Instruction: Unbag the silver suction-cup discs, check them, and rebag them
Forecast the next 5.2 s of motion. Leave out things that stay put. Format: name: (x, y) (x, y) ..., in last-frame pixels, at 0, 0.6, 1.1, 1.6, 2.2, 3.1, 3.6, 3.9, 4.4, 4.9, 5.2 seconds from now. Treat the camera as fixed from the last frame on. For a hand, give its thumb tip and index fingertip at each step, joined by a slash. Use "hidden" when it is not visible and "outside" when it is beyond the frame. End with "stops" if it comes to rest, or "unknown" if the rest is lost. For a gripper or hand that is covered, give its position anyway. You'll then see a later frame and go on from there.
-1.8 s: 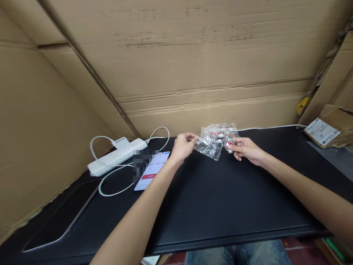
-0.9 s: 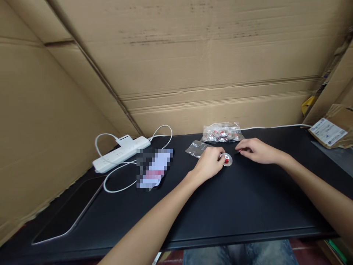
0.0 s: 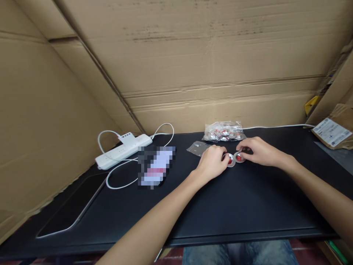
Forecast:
silver suction-cup disc with red loop: (231, 160) (229, 160) (229, 160) (227, 152) (231, 147) (229, 148) stops
left hand: (227, 155)/(227, 157) (229, 156)/(228, 156) (227, 159)/(230, 158) (230, 151)/(232, 151) (235, 157)/(234, 142) (234, 156)/(228, 144) (234, 157)/(229, 144) (234, 158)/(231, 144) stops
right hand: (241, 153)/(238, 153) (240, 152)/(241, 152) (240, 157)/(240, 158) (230, 156)/(229, 156) (231, 152)/(233, 148) (236, 145)/(235, 146) (233, 147)/(235, 147) (230, 151)/(230, 150) stops

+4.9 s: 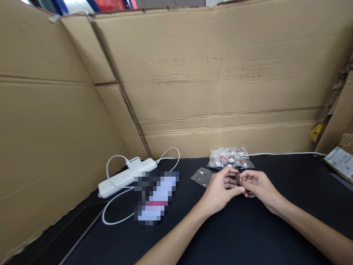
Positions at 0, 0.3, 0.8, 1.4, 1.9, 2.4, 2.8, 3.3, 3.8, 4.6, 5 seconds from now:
silver suction-cup disc with red loop: (239, 180) (239, 180) (238, 180) (238, 179) (240, 178) (240, 181) (241, 182) (241, 178) (238, 173) (240, 177) (234, 181)
left hand: (246, 192)/(240, 174) (247, 190)/(240, 174) (246, 189)/(240, 174) (246, 189)/(241, 174) (246, 189)/(242, 172) (248, 191)/(245, 174) (245, 191)/(246, 173) (247, 187)/(243, 171) (244, 182)/(239, 166) (246, 185)/(242, 170) (238, 187)/(238, 174)
right hand: (236, 182)/(239, 183) (236, 182)/(239, 183) (237, 182)/(238, 179) (236, 182)/(238, 180) (239, 181)/(239, 178) (238, 186)/(241, 184) (241, 185)/(242, 185) (239, 181)/(240, 178) (240, 176)/(240, 174) (241, 177)/(241, 175) (252, 188)/(250, 189)

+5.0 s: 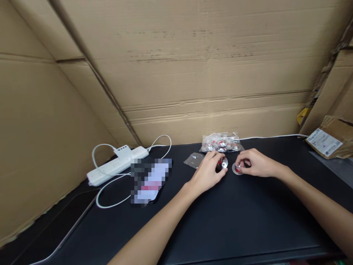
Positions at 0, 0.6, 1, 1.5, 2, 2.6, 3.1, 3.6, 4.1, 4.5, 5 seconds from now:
silver suction-cup disc with red loop: (238, 169) (236, 168) (234, 166) (235, 160) (232, 158) (225, 151) (225, 150) (226, 153) (229, 154) (230, 156) (231, 158)
left hand: (227, 168)/(228, 157) (225, 162)/(225, 169) (222, 162)/(222, 165) (224, 159)/(226, 156) (236, 168)/(237, 151) (229, 158)/(226, 145) (229, 157)/(225, 146) (230, 160)/(227, 147) (233, 162)/(231, 148) (234, 165)/(233, 150) (236, 166)/(235, 151)
right hand: (240, 168)/(238, 169) (239, 167)/(238, 171) (240, 168)/(239, 171) (234, 161)/(235, 163) (231, 159)/(231, 158) (239, 150)/(238, 151) (235, 150)/(236, 152) (232, 155)/(231, 155) (231, 155)/(231, 156) (230, 158)/(231, 154) (230, 160)/(230, 157)

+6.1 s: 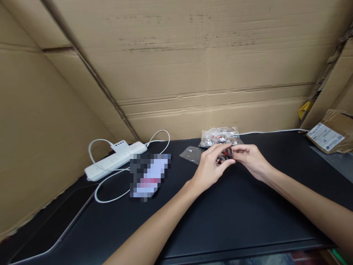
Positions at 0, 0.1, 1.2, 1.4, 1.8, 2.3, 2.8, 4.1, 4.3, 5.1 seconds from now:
silver suction-cup disc with red loop: (220, 160) (220, 160) (220, 160) (220, 160) (220, 160) (220, 161) (222, 160) (225, 155) (229, 158) (227, 152)
silver suction-cup disc with red loop: (229, 153) (229, 153) (227, 148) (228, 148) (230, 148) (238, 154) (234, 152) (237, 142) (229, 146) (230, 151)
left hand: (234, 161)/(234, 145) (234, 160)/(233, 144) (227, 149)/(226, 159) (229, 150)/(224, 159) (225, 148)/(222, 157) (221, 157)/(218, 160) (223, 159)/(223, 158) (219, 145)/(227, 152) (221, 147)/(231, 155) (223, 146)/(230, 149)
right hand: (229, 155)/(229, 151) (229, 154)/(229, 150) (229, 153)/(225, 145) (230, 151)/(226, 145) (232, 150)/(233, 148) (233, 146)/(230, 146) (233, 153)/(230, 147) (238, 141)/(232, 138) (231, 155)/(221, 146) (228, 159)/(221, 145)

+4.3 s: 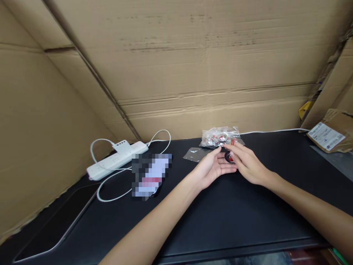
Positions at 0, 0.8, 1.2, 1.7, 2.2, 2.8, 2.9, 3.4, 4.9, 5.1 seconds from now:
small clear plastic bag: (195, 155) (195, 155) (195, 155) (195, 155) (195, 155) (195, 155) (195, 155) (195, 155) (217, 159) (218, 161)
silver suction-cup disc with red loop: (229, 157) (227, 152) (229, 153) (227, 156) (226, 165) (225, 163) (225, 163) (229, 163) (231, 155) (231, 156)
silver suction-cup disc with red loop: (230, 146) (230, 150) (231, 151) (229, 155) (228, 165) (227, 163) (228, 162) (231, 163) (231, 155) (231, 156)
left hand: (222, 146)/(231, 154) (224, 146)/(230, 148) (228, 147)/(232, 148) (229, 149)/(233, 151) (232, 160)/(233, 160) (230, 158)/(231, 154) (231, 158)/(232, 153) (233, 160)/(233, 157) (220, 167)/(217, 160) (224, 165)/(223, 159)
right hand: (232, 154)/(221, 145) (228, 158)/(222, 145) (227, 161)/(225, 142) (227, 163)/(224, 147) (232, 166)/(227, 162) (232, 166)/(224, 158) (231, 167)/(223, 161) (226, 173)/(227, 176) (227, 156)/(228, 159) (226, 157)/(230, 162)

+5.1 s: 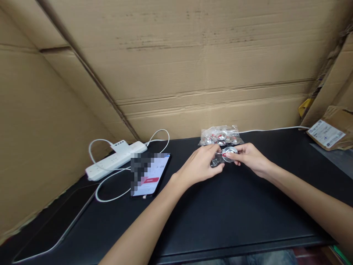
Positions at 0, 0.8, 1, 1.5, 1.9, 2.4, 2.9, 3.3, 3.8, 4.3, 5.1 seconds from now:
small clear plastic bag: (216, 160) (219, 166) (220, 167) (222, 166) (222, 166) (221, 163) (224, 166) (226, 157) stops
silver suction-cup disc with red loop: (229, 155) (229, 156) (229, 155) (231, 153) (230, 152) (227, 150) (226, 160) (225, 162) (225, 162) (228, 161) (228, 160)
silver suction-cup disc with red loop: (230, 155) (230, 156) (230, 155) (232, 153) (231, 152) (228, 150) (227, 160) (226, 162) (226, 162) (229, 161) (228, 160)
left hand: (223, 164)/(222, 158) (229, 167)/(229, 155) (228, 162)/(230, 152) (230, 159)/(228, 159) (227, 157)/(228, 156) (228, 157)/(224, 152) (232, 157)/(229, 154) (226, 149)/(222, 148) (223, 149)/(223, 149) (223, 147)/(222, 148) (221, 147)/(221, 149)
right hand: (225, 156)/(229, 160) (225, 161)/(227, 163) (226, 160)/(226, 160) (227, 159)/(227, 159) (227, 158)/(227, 154) (231, 151)/(230, 151) (229, 154)/(233, 153) (232, 146)/(232, 142) (231, 149)/(232, 148) (233, 146)/(235, 144) (236, 142)/(234, 145)

